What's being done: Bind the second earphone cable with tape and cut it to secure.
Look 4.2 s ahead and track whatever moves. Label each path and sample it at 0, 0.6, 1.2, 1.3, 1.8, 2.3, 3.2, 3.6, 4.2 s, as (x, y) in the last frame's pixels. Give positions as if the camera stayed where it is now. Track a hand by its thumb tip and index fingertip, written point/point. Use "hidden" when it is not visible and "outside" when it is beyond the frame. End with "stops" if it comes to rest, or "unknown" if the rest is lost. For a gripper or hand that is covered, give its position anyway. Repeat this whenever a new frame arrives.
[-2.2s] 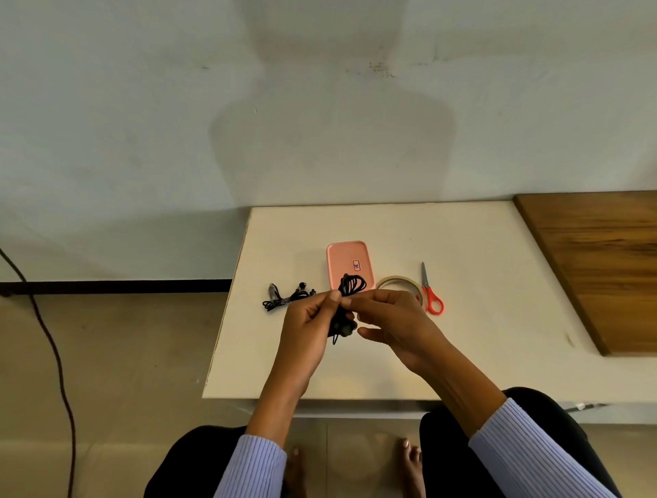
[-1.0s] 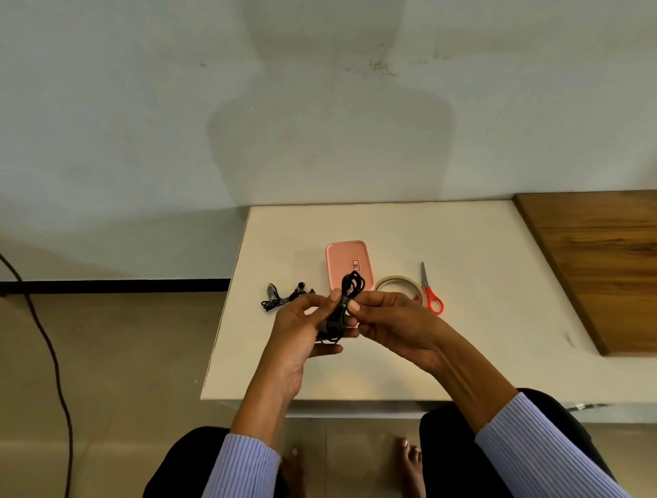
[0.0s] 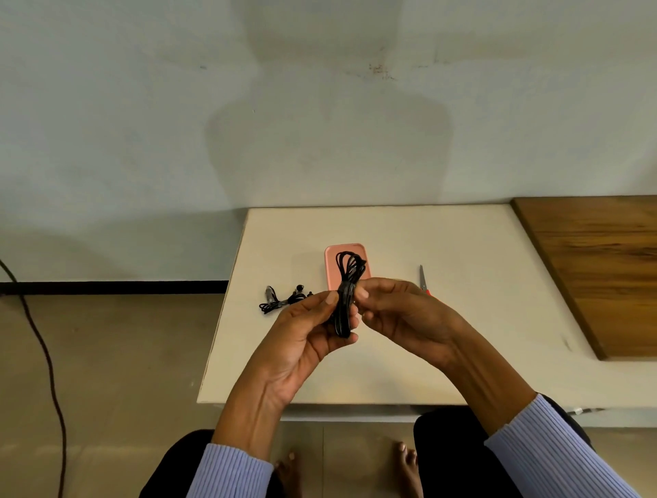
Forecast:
coiled black earphones: (347, 292) (342, 294) (334, 308) (336, 308) (332, 294) (341, 299) (333, 293) (333, 291) (343, 290)
left hand: (339, 295)/(362, 299) (345, 295)/(356, 298) (334, 294)/(353, 317) (337, 292)/(356, 314) (332, 284)/(352, 295) (337, 285)/(353, 298) (331, 283)/(354, 296) (330, 279)/(356, 300) (341, 291)/(344, 295)
right hand: (352, 295)/(346, 295) (352, 301)/(342, 298) (344, 302)/(330, 303) (345, 304)/(335, 303) (349, 296)/(334, 294) (352, 299)/(353, 300) (346, 287)/(341, 292) (345, 288)/(356, 298) (349, 292)/(363, 286)

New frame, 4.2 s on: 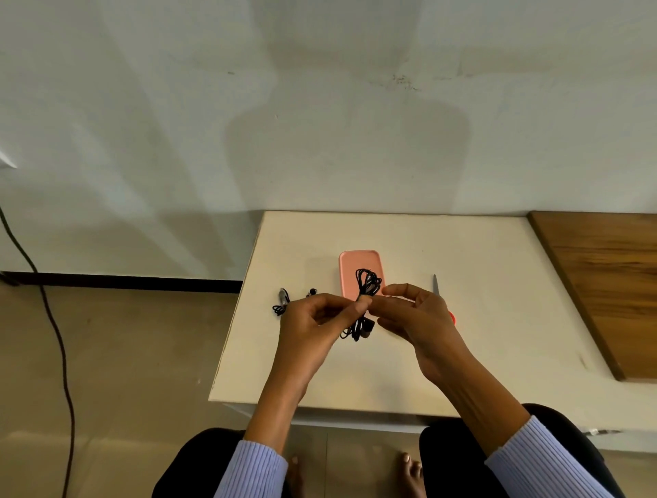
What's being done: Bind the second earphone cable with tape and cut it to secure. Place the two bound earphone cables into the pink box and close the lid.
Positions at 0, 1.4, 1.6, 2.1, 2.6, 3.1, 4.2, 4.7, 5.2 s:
coiled black earphones: (364, 297) (293, 283) (277, 288) stops
pink box lid: (361, 273) (361, 273) (361, 273) (358, 288) (352, 337) (354, 337) (368, 279) (355, 282) (350, 282)
clear plastic box: hidden hidden hidden hidden hidden hidden (356, 342) (355, 341) (323, 353)
left hand: (358, 298)/(360, 301) (288, 292)/(296, 290) (290, 295)/(299, 291) (307, 308)/(319, 308) (330, 325)/(342, 344) (318, 308)/(339, 339) (325, 316)/(330, 332) (331, 316)/(340, 332) (300, 318)/(304, 342)
right hand: (366, 299)/(379, 294) (305, 281)/(306, 278) (315, 279)/(318, 268) (348, 315)/(346, 280) (336, 401)/(348, 358) (347, 388)/(353, 344) (396, 286)/(387, 279) (376, 295)/(373, 286) (322, 298)/(316, 290)

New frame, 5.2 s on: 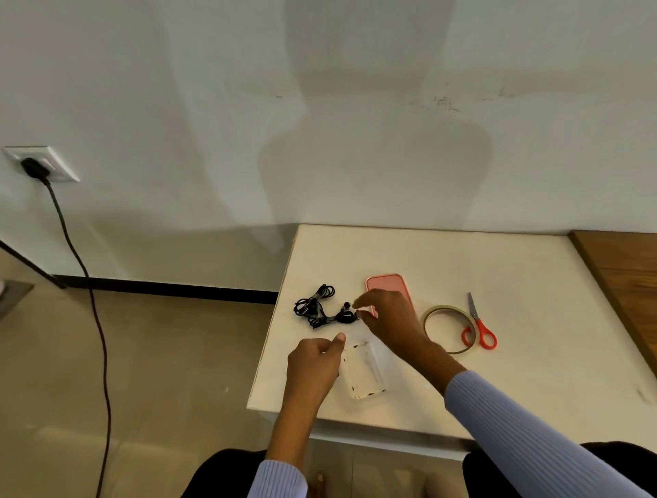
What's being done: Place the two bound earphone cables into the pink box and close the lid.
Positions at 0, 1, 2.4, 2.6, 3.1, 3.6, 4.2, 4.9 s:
coiled black earphones: (314, 300) (314, 300) (334, 286) (365, 319) (369, 367) (369, 367) (369, 367) hidden
coiled black earphones: (334, 317) (361, 357) (354, 371) (354, 371) (354, 371) (354, 371) (354, 371) hidden
pink box lid: (390, 294) (390, 294) (390, 294) (390, 294) (390, 294) (383, 297) (380, 335) (373, 354)
clear plastic box: (363, 368) (361, 366) (364, 360) (363, 362) (365, 361) (366, 360) (365, 375) (371, 383)
left hand: (341, 331)/(344, 355) (339, 329)/(343, 353) (336, 329)/(341, 348) (336, 329)/(342, 350) (338, 329)/(342, 353) (338, 329)/(345, 352) (338, 331)/(339, 353) (356, 354)/(338, 333)
right hand: (359, 311)/(353, 303) (364, 353)/(364, 345) (351, 296)/(339, 292) (375, 332)/(366, 326) (387, 307)/(389, 305) (368, 310)/(380, 298) (407, 330)/(401, 308) (399, 348)/(399, 329)

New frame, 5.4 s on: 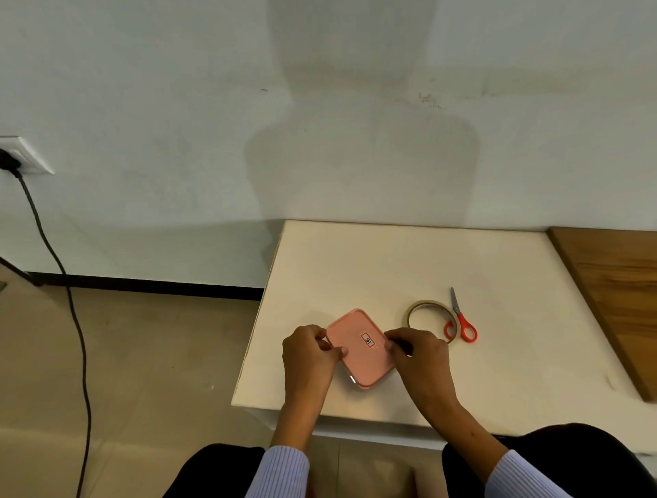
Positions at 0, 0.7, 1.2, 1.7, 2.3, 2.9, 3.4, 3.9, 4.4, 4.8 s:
pink box lid: (361, 347) (362, 344) (362, 345) (363, 345) (363, 309) (360, 298) stops
roll of tape: (430, 323) (430, 323) (430, 323) (430, 323) (432, 322) (404, 305) stops
left hand: (348, 345)/(334, 336) (354, 350)/(333, 320) (334, 342)/(330, 323) (336, 343)/(330, 322) (363, 337)/(361, 307) (383, 331)/(367, 303) (383, 332)/(365, 303) (385, 330)/(368, 305) (383, 327)/(366, 304) (380, 323)/(362, 300)
right hand: (392, 340)/(385, 329) (389, 328)/(392, 323) (388, 345)/(393, 345) (384, 356)/(393, 352) (410, 332)/(416, 319) (403, 330)/(398, 313) (436, 336)/(438, 312) (444, 334)/(448, 329) stops

